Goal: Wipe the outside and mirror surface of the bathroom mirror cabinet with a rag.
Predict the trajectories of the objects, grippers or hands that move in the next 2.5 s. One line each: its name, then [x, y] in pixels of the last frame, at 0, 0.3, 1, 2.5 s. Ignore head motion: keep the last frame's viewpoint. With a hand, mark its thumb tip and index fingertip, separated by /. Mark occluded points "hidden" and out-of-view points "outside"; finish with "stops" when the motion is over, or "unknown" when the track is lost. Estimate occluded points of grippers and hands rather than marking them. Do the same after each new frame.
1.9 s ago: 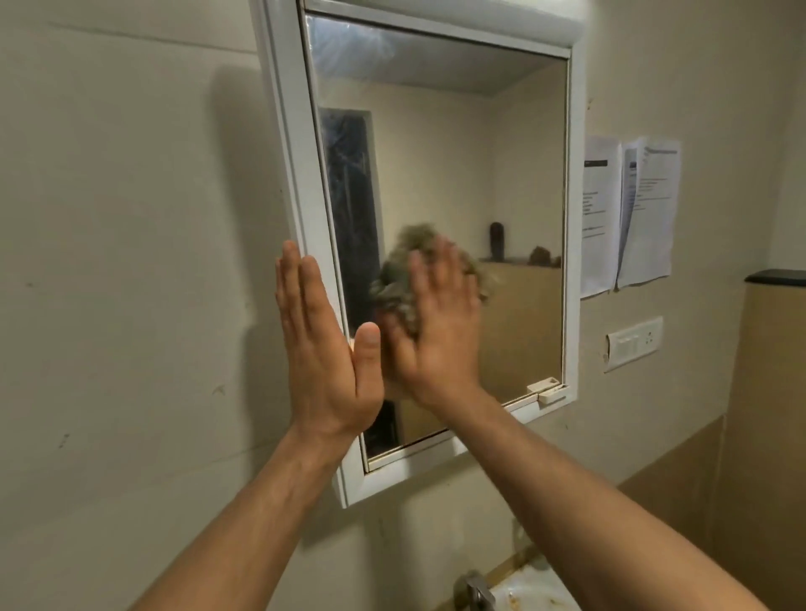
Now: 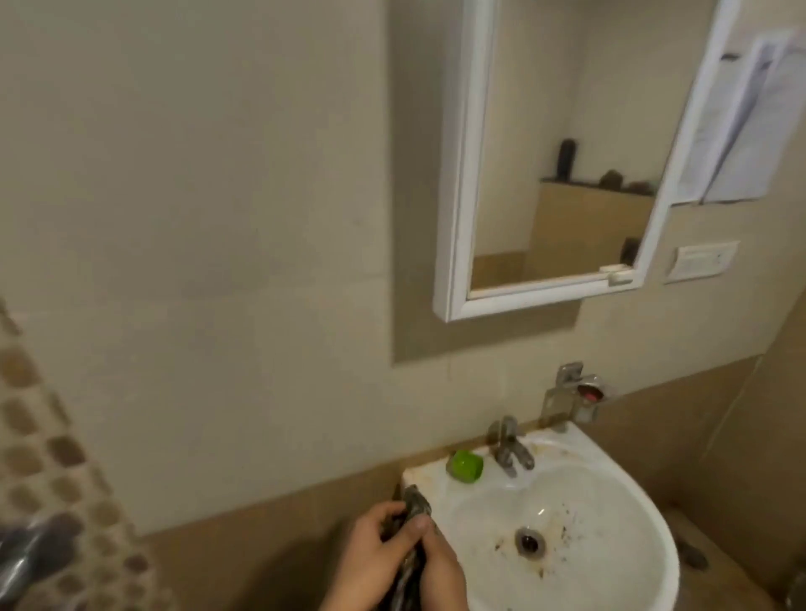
green checkered rag: [408, 554] outside outside outside
left hand: [427, 532]/[415, 517] [392, 595]/[374, 572] outside/[276, 591] outside

